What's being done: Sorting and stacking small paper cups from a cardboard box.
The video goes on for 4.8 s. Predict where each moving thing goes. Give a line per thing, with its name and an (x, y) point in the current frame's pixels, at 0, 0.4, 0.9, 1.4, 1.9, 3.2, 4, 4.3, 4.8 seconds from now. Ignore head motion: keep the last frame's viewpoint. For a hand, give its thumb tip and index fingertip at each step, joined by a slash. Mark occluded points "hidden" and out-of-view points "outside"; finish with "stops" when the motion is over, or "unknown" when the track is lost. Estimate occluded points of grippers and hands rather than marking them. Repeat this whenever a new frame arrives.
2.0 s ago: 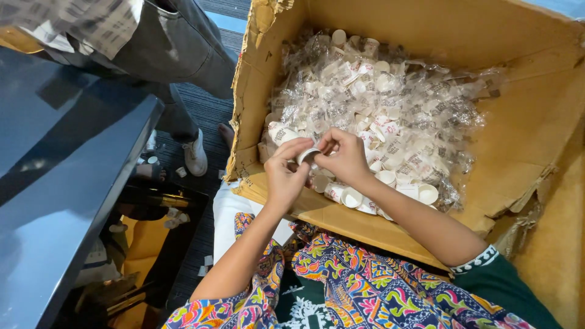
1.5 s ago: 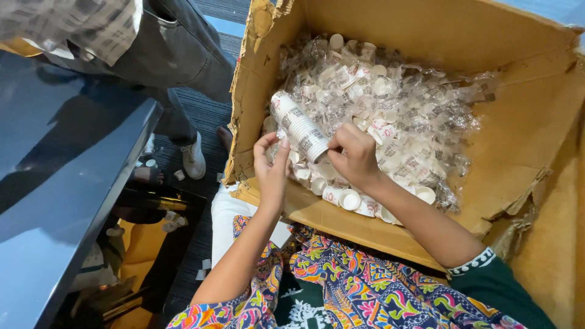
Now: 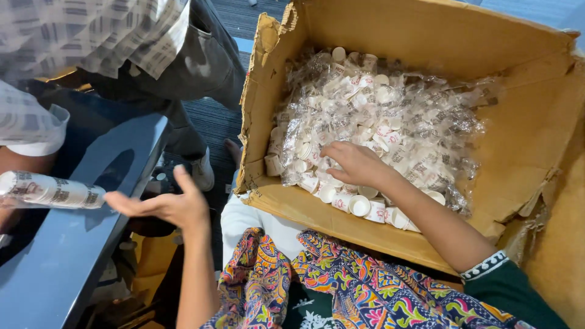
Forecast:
stack of white paper cups with red print: hidden hidden hidden (329, 153) (307, 156) (310, 159) (295, 154) (305, 158) (313, 160)
left hand: (176, 166)/(114, 199) (316, 174)/(308, 142) (304, 181)/(302, 155) (325, 166)/(306, 133) (305, 158)/(297, 147) (305, 163)/(304, 151) (295, 157)/(292, 145) (305, 163)/(305, 150) (310, 166)/(308, 153)
right hand: (331, 172)/(325, 157) (325, 174)/(316, 156) (336, 152)/(331, 134) (326, 161)/(332, 148) (323, 171)/(329, 137) (331, 164)/(312, 145) (339, 202)/(329, 191) (336, 190)/(329, 176) (330, 164)/(324, 140)

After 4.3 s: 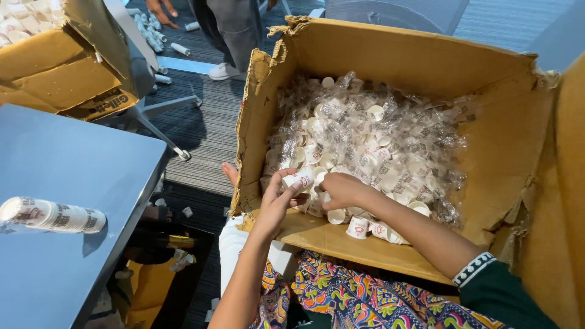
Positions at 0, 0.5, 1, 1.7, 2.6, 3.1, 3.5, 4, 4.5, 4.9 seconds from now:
left hand: (297, 185)/(296, 172) (302, 187)/(300, 175) (306, 187)/(299, 177) (309, 190)/(301, 180) (308, 188)/(303, 170) (304, 185)/(300, 174) (301, 184)/(298, 174) (305, 187)/(304, 172) (305, 189)/(301, 177) (293, 179)/(292, 170)
right hand: (330, 209)/(322, 195) (321, 184)/(313, 162) (318, 188)/(307, 159) (358, 176)/(348, 174) (316, 177)/(304, 170) (336, 166)/(332, 163) (334, 153)/(325, 136) (318, 164)/(301, 169) (323, 178)/(319, 166) (334, 161)/(324, 159)

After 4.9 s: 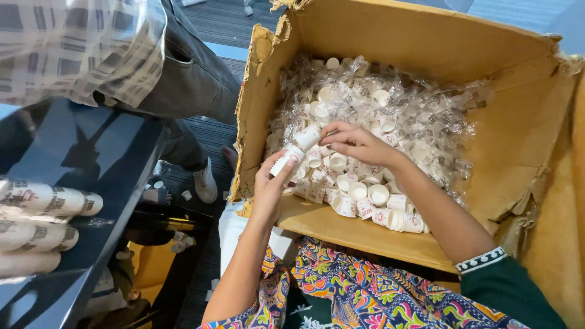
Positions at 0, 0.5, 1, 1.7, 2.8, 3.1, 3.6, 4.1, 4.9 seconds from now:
stack of white paper cups with red print: (286, 161) (294, 159) (290, 166) (300, 168) (295, 162) (299, 174) (292, 174) (291, 174) (300, 182)
left hand: (291, 162)/(290, 153) (294, 164)/(294, 154) (295, 166)/(293, 155) (295, 168)/(300, 159) (294, 166)/(290, 163) (302, 171)/(305, 159) (296, 166)/(299, 161) (293, 166)/(296, 161) (306, 177)/(311, 173)
right hand: (333, 144)/(322, 142) (331, 153)/(321, 153) (321, 183)/(306, 175) (322, 168)/(312, 141) (315, 150)/(324, 153) (311, 170)/(306, 154) (321, 169)/(315, 153) (321, 157)/(326, 150) (337, 145)/(323, 145)

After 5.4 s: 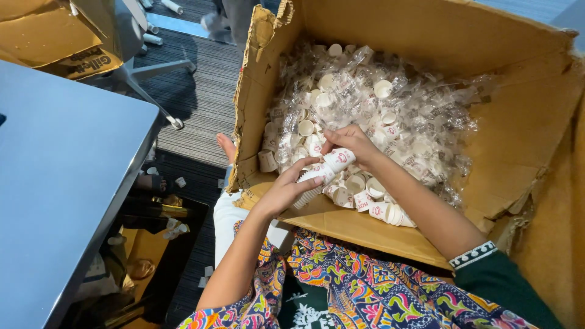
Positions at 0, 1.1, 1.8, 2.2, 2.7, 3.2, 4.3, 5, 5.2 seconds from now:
stack of white paper cups with red print: (319, 175) (304, 164) (301, 165) (301, 165) (306, 171) (310, 165) (307, 164) (309, 163) (316, 174)
left hand: (321, 180)/(320, 161) (305, 158)/(303, 158) (304, 155)/(304, 145) (305, 155)/(309, 151) (312, 163)/(314, 156) (311, 161)/(310, 144) (307, 159)/(308, 144) (308, 158)/(309, 141) (316, 171)/(319, 153)
right hand: (329, 131)/(326, 149) (338, 179)/(319, 171) (333, 154)/(316, 146) (334, 169)/(318, 162) (336, 146)/(345, 146) (337, 138)/(331, 136) (340, 127)/(342, 116) (349, 174)/(357, 168) (344, 160)/(353, 155)

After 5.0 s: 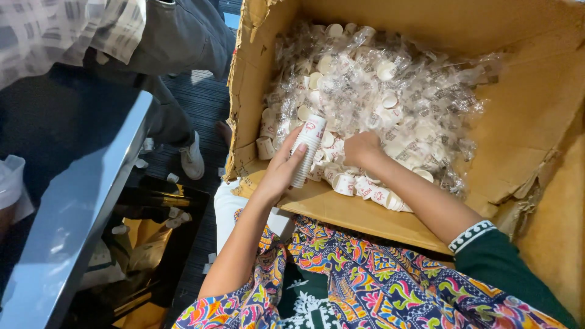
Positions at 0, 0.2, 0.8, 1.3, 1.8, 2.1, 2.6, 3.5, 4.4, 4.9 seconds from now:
stack of white paper cups with red print: (305, 151) (313, 162) (317, 160) (308, 149) (315, 150) (312, 155) (314, 159) (297, 149) (291, 142) (285, 138)
clear plastic sleeve: hidden hidden hidden hidden hidden hidden hidden hidden (358, 73) (337, 98)
left hand: (304, 145)/(305, 127) (313, 159)/(316, 139) (316, 160)/(315, 134) (303, 146)/(306, 126) (307, 151)/(309, 132) (308, 151)/(309, 133) (322, 166)/(310, 126) (302, 148)/(290, 120) (295, 144)/(280, 117) (287, 147)/(290, 128)
right hand: (348, 160)/(355, 153) (343, 146)/(352, 140) (341, 139)/(335, 125) (375, 160)/(368, 156) (346, 117)/(346, 115) (339, 131)/(330, 123) (335, 134)/(320, 103) (344, 126)/(338, 117) (352, 104)/(369, 46) (347, 104)/(343, 80)

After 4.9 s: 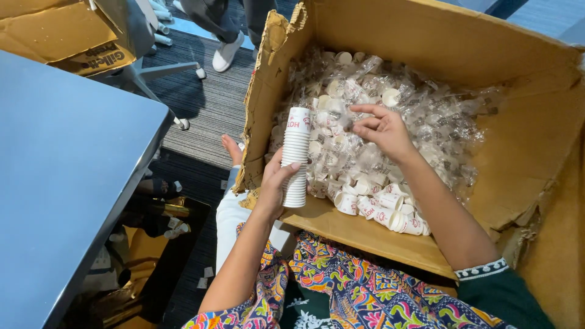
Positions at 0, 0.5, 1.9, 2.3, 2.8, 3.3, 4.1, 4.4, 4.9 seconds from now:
stack of white paper cups with red print: (295, 157) (303, 161) (298, 157) (295, 158) (296, 158) (309, 165) (308, 167) (312, 172) (312, 173)
clear plastic sleeve: (346, 123) (341, 149) (350, 130) (346, 133) (355, 127) (389, 113) (376, 118) (348, 146) (345, 143)
left hand: (297, 165)/(301, 148) (302, 175)/(309, 149) (300, 168)/(304, 153) (296, 167)/(301, 156) (298, 168)/(301, 157) (308, 175)/(314, 167) (304, 180)/(315, 166) (307, 184)/(319, 171) (309, 185)/(319, 172)
right hand: (355, 129)/(352, 108) (342, 152)/(334, 138) (368, 113)/(365, 113) (371, 114)/(370, 114) (382, 103)/(382, 108) (428, 86)/(420, 96) (394, 104)/(402, 93) (340, 158)/(337, 138) (338, 152)/(339, 146)

